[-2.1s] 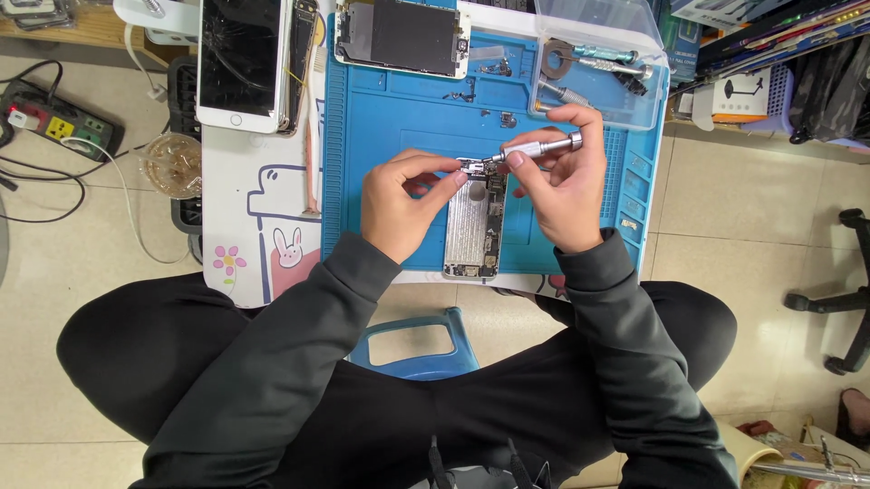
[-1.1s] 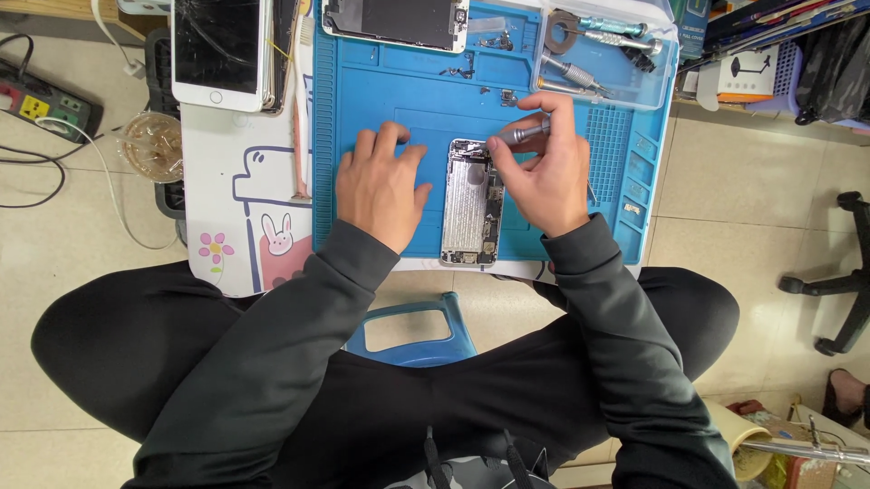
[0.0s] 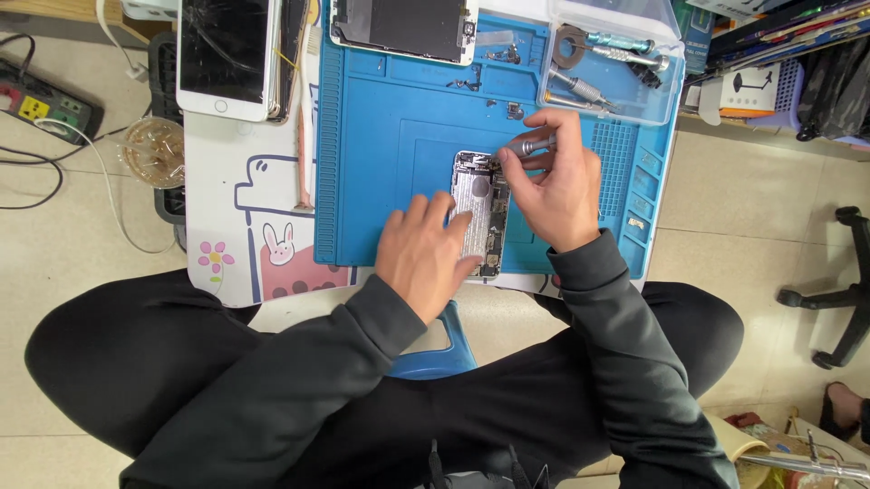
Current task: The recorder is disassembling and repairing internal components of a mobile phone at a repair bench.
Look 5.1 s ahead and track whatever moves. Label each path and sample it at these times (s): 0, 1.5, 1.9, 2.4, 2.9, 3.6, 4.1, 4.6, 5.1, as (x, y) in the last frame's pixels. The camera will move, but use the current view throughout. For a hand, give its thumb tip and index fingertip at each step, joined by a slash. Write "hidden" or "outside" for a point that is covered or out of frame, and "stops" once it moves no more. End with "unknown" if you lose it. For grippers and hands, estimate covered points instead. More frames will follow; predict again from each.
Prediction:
silver precision screwdriver: (526, 145) (497, 158) (494, 159) (499, 153) hidden hidden (501, 160) (507, 151) (572, 128)
left hand: (473, 255)/(462, 214) (468, 272)/(475, 228) (468, 271)/(475, 228) (505, 270)/(481, 195) (510, 236)/(489, 174) (509, 237)/(489, 177) (507, 235)/(486, 186) (509, 238)/(494, 185) (477, 166)/(470, 139)
right hand: (507, 149)/(530, 123) (478, 158)/(497, 140) (482, 142)/(482, 137) (489, 148)/(486, 128) (493, 143)/(485, 130) (500, 152)/(487, 130) (490, 159)/(487, 133) (498, 152)/(500, 128) (546, 134)/(585, 92)

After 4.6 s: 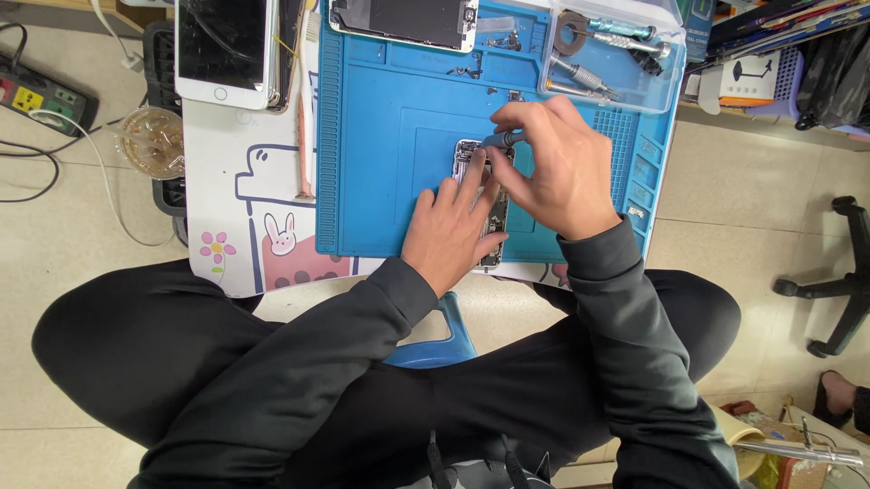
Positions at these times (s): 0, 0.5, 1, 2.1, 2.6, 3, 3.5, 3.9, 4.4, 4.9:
silver precision screwdriver: (504, 140) (568, 115) (557, 119) (626, 77) (616, 74) stops
curved metal tweezers: (582, 155) (582, 155) (582, 155) (582, 155) (590, 143) (600, 145) (605, 136) (576, 184) (566, 194) (566, 200)
left hand: (508, 230)/(493, 176) (474, 157)/(467, 129) (480, 154)/(481, 140) (458, 123)/(454, 121) (456, 117)/(454, 116) (456, 126)/(451, 125) (468, 146)/(464, 142) (483, 164)/(478, 158) (488, 163)/(488, 160) (489, 163)/(489, 160)
right hand: (495, 142)/(497, 117) (544, 122)/(583, 79) (532, 132)/(568, 86) (624, 76)/(623, 68) (595, 155)/(606, 156) (594, 147)/(600, 135) (571, 132)/(575, 120) (532, 178)/(540, 161) (521, 171)/(520, 170) (521, 176)/(518, 175)

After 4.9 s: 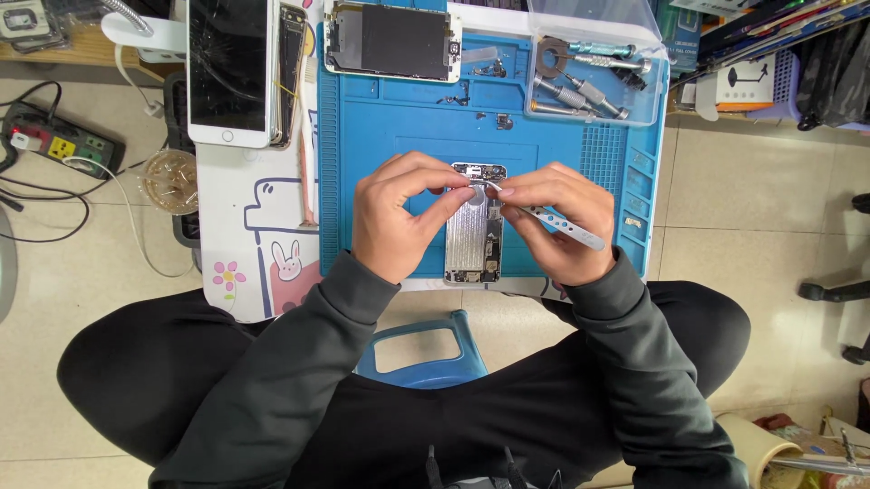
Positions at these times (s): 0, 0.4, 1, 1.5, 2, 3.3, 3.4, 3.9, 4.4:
curved metal tweezers: (546, 216) (543, 216) (543, 198) (479, 149) (472, 157) (523, 201) (525, 194) (503, 189) (498, 191)
left hand: (470, 186)/(469, 183) (470, 184)/(471, 184) (459, 185)/(459, 168) (439, 224)/(426, 186) (438, 226)/(424, 187) (455, 233)/(436, 202) stops
right hand: (500, 196)/(496, 196) (496, 200)/(491, 201) (491, 188)/(491, 184) (457, 148)/(453, 142) (453, 150)/(449, 145) (503, 184)/(498, 170) (503, 183)/(490, 166) (485, 183)/(488, 182) (482, 181)/(485, 181)

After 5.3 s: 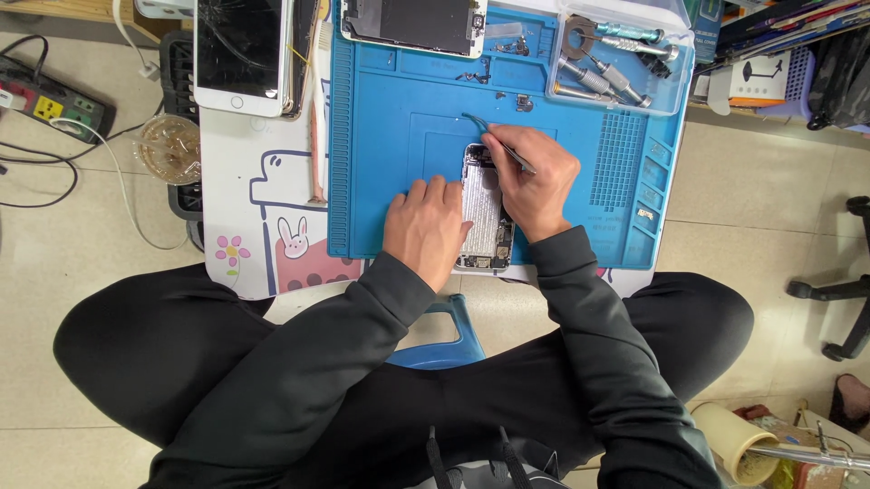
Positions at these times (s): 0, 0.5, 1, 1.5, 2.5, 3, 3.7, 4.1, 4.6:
open phone chassis: (485, 208) (485, 208) (485, 208) (485, 208) (485, 208) (490, 206) (459, 184) (455, 180) (497, 169)
curved metal tweezers: (503, 144) (499, 149) (511, 127) (519, 123) (522, 125) (550, 134) (523, 184) (525, 180) (553, 176)
left hand: (467, 224)/(453, 188) (467, 222)/(451, 188) (466, 224)/(450, 189) (468, 221)/(453, 187) (467, 219)/(451, 187) (468, 218)/(451, 185) (430, 178)/(417, 168) (419, 159)/(416, 160) (470, 162)/(490, 160)
right hand: (486, 132)/(485, 132) (482, 136)/(479, 136) (491, 120)/(493, 116) (497, 119)/(494, 114) (500, 119)/(498, 113) (533, 123)/(520, 122) (524, 192)/(510, 172) (532, 190)/(517, 167) (548, 178)/(533, 158)

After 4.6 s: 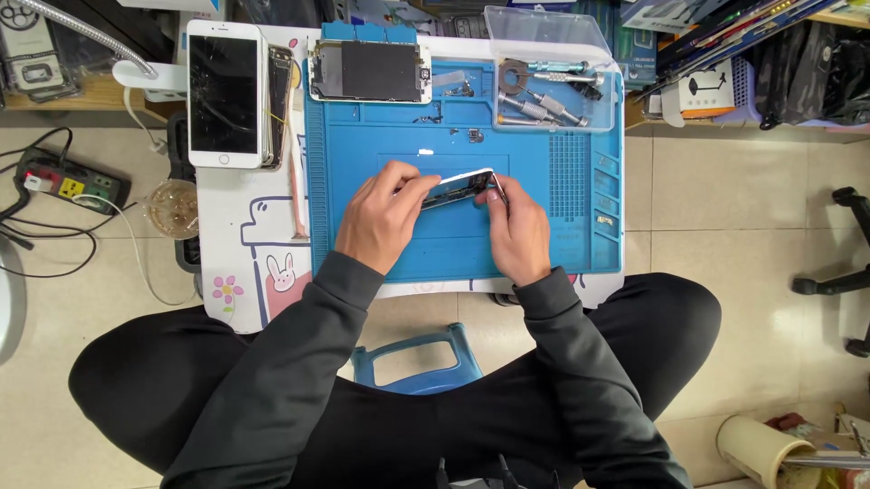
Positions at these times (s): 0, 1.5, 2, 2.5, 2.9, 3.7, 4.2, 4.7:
open phone chassis: (449, 190) (319, 120) (258, 137) (275, 129) (286, 131) (284, 129) (287, 126) (302, 116)
curved metal tweezers: (500, 190) (592, 174) (599, 177) (402, 224) (392, 221) (395, 219) (395, 220) (457, 163)
left hand: (420, 186)/(437, 182) (306, 136)/(315, 137) (217, 136)/(243, 115) (253, 138)/(260, 116) (270, 141)/(272, 119) (272, 140)/(269, 113) (276, 140)/(274, 116) (291, 140)/(296, 127)
right hand: (495, 193)/(482, 177) (593, 162)/(567, 151) (583, 164)/(576, 158) (383, 227)/(383, 224) (377, 224)/(376, 221) (378, 222)/(377, 217) (379, 220)/(377, 216) (441, 162)/(442, 154)

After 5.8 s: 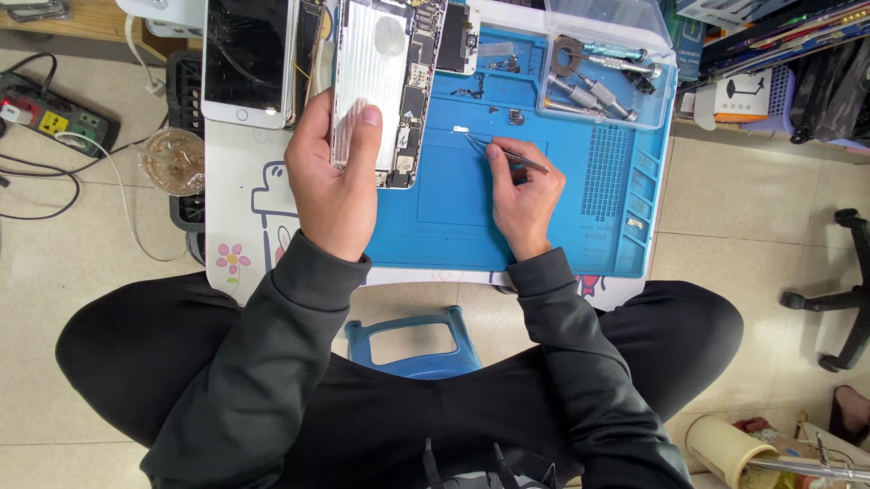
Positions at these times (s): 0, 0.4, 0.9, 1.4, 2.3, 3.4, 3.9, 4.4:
open phone chassis: (386, 87) (385, 83) (389, 77) (396, 81) (531, 230) (497, 215) (492, 221) (492, 221)
curved metal tweezers: (508, 155) (506, 155) (509, 151) (509, 148) (597, 193) (590, 175) (576, 179) (565, 180)
left hand: (372, 116)/(365, 82) (379, 109)/(376, 90) (382, 110)/(378, 95) (382, 115)/(384, 100) (502, 241)/(493, 200) (489, 238)/(478, 202) (491, 227)/(479, 185) (492, 224)/(479, 181)
right hand: (489, 149)/(494, 142) (492, 145)/(487, 146) (498, 140)/(492, 138) (496, 141)/(491, 139) (560, 183)/(573, 172) (542, 189)/(582, 161) (570, 190)/(590, 145) (568, 193)/(578, 182)

